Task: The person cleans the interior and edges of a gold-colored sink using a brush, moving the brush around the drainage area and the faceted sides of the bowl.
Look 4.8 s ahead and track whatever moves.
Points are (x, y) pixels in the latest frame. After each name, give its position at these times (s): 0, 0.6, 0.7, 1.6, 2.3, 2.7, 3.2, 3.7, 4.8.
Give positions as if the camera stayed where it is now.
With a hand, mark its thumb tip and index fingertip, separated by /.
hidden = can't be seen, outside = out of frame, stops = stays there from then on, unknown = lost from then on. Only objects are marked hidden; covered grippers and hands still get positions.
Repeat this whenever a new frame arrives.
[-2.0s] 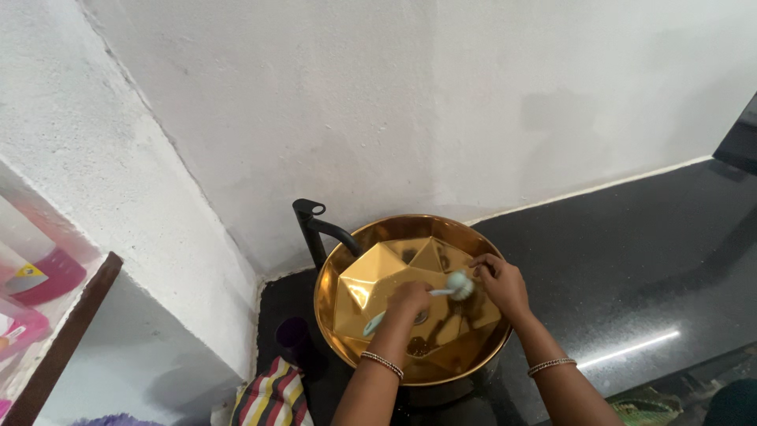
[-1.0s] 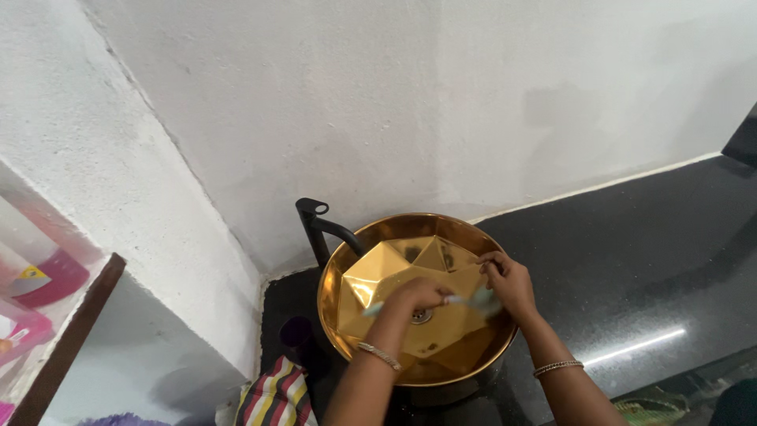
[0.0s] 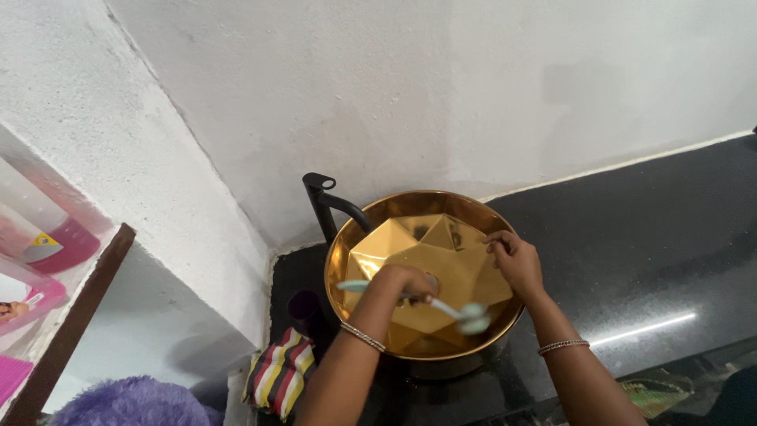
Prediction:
mint green scrub brush: (421, 297) (428, 279) (430, 276) (416, 285) (412, 283) (421, 278) (408, 246) (441, 241) (412, 242)
left hand: (433, 295)/(427, 302) (436, 289)/(436, 285) (439, 275)/(439, 274) (431, 301)/(431, 299) (427, 291)/(427, 283) (430, 279)/(430, 275) (411, 241)/(405, 254) (455, 250)/(431, 232) (340, 251)/(322, 241)
right hand: (495, 243)/(487, 241) (495, 244)/(486, 241) (494, 244)/(486, 241) (494, 247)/(486, 244) (492, 245)/(484, 242) (493, 245)/(485, 242) (491, 245)/(483, 242) (467, 271)/(468, 252) (416, 255)/(413, 234)

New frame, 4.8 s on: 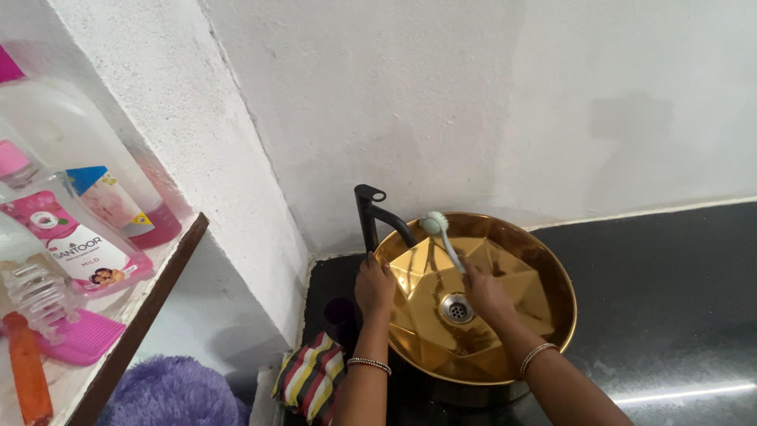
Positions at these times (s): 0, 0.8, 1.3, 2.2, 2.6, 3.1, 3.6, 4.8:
mint green scrub brush: (457, 263) (447, 259) (488, 267) (468, 267) (472, 263) (527, 286) (524, 271) (442, 258)
right hand: (461, 276)/(458, 255) (450, 265)/(451, 247) (490, 273)/(495, 264) (468, 268)/(474, 259) (477, 267)/(478, 258) (531, 295)/(534, 279) (529, 278)/(530, 262) (441, 267)/(445, 256)

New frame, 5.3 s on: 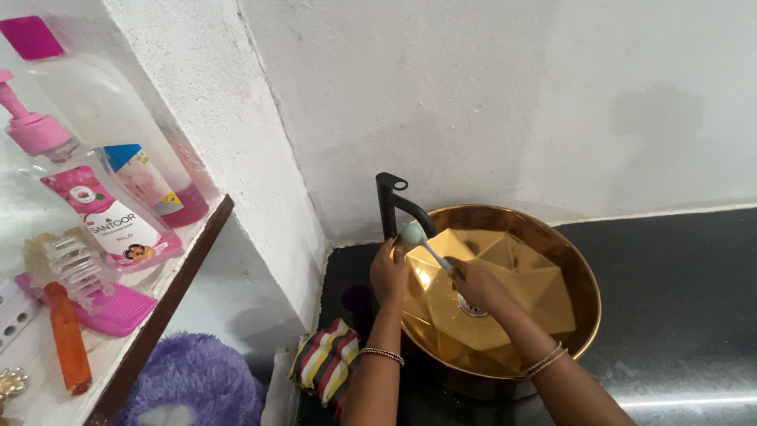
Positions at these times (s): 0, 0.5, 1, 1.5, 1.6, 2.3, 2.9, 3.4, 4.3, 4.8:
mint green scrub brush: (445, 264) (465, 261) (456, 271) (451, 272) (458, 270) (468, 260) (446, 272) (468, 270) (460, 269) (450, 274)
right hand: (451, 272)/(447, 258) (470, 270)/(469, 252) (464, 280)/(462, 266) (462, 281)/(456, 271) (467, 281)/(461, 267) (470, 272)/(469, 256) (458, 284)/(452, 271) (473, 277)/(472, 262) (474, 281)/(468, 269) (458, 281)/(457, 274)

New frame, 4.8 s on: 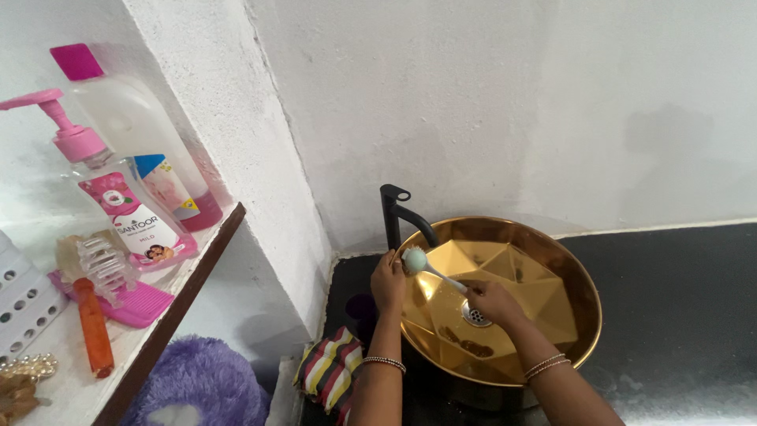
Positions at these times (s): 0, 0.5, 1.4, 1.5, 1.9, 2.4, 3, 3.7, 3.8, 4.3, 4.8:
mint green scrub brush: (455, 284) (465, 278) (457, 289) (456, 292) (460, 290) (451, 294) (467, 298) (469, 309) (466, 315) (465, 315) (481, 311)
left hand: (397, 258)/(392, 251) (397, 259)/(393, 251) (388, 257)/(386, 251) (389, 257)/(386, 252) (389, 259)/(386, 253) (385, 273)/(391, 272) (392, 271)/(391, 278) stops
right hand: (463, 291)/(462, 284) (473, 287)/(471, 275) (471, 293)/(467, 290) (473, 295)/(466, 293) (467, 298)/(465, 285) (469, 297)/(458, 294) (479, 306)/(469, 297) (480, 311)/(466, 301) (477, 319)/(463, 312) (473, 316)/(465, 311) (475, 310)/(472, 303)

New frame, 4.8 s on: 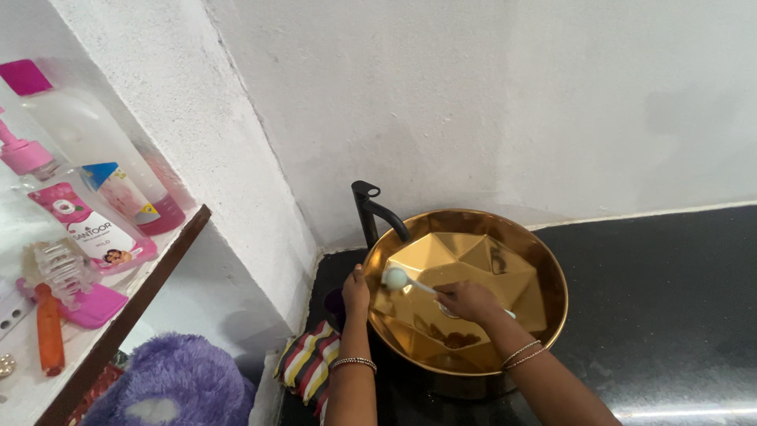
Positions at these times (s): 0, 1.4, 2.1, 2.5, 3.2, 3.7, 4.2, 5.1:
mint green scrub brush: (445, 297) (431, 283) (425, 279) (429, 296) (430, 301) (429, 303) (435, 309) (469, 321)
right hand: (439, 297)/(437, 290) (438, 283)/(431, 272) (430, 285)/(424, 272) (435, 294)/(426, 293) (435, 301)/(436, 307) (430, 302)/(439, 315) (439, 310)/(435, 314) (467, 320)/(460, 322)

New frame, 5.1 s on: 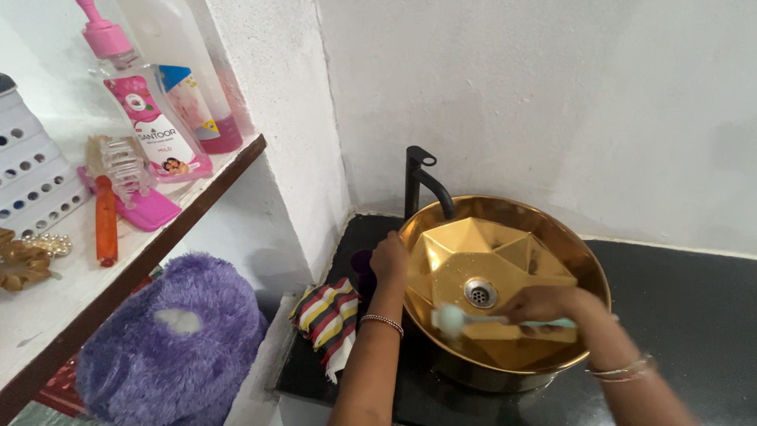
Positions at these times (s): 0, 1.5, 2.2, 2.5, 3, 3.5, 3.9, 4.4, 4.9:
mint green scrub brush: (505, 319) (531, 286) (505, 271) (501, 278) (476, 262) (505, 278) (501, 269) (496, 268) (496, 295)
left hand: (400, 236)/(396, 240) (456, 252)/(461, 247) (509, 271)/(507, 272) (508, 278)/(511, 276) (492, 263)/(487, 266) (518, 278)/(521, 276) (513, 270)/(514, 266) (513, 265)/(506, 267) (499, 300)/(509, 298)
right hand: (504, 318)/(494, 317) (528, 284)/(523, 277) (522, 299)/(509, 285) (589, 278)/(576, 270) (583, 279)/(575, 276) (587, 278)/(579, 276) stops

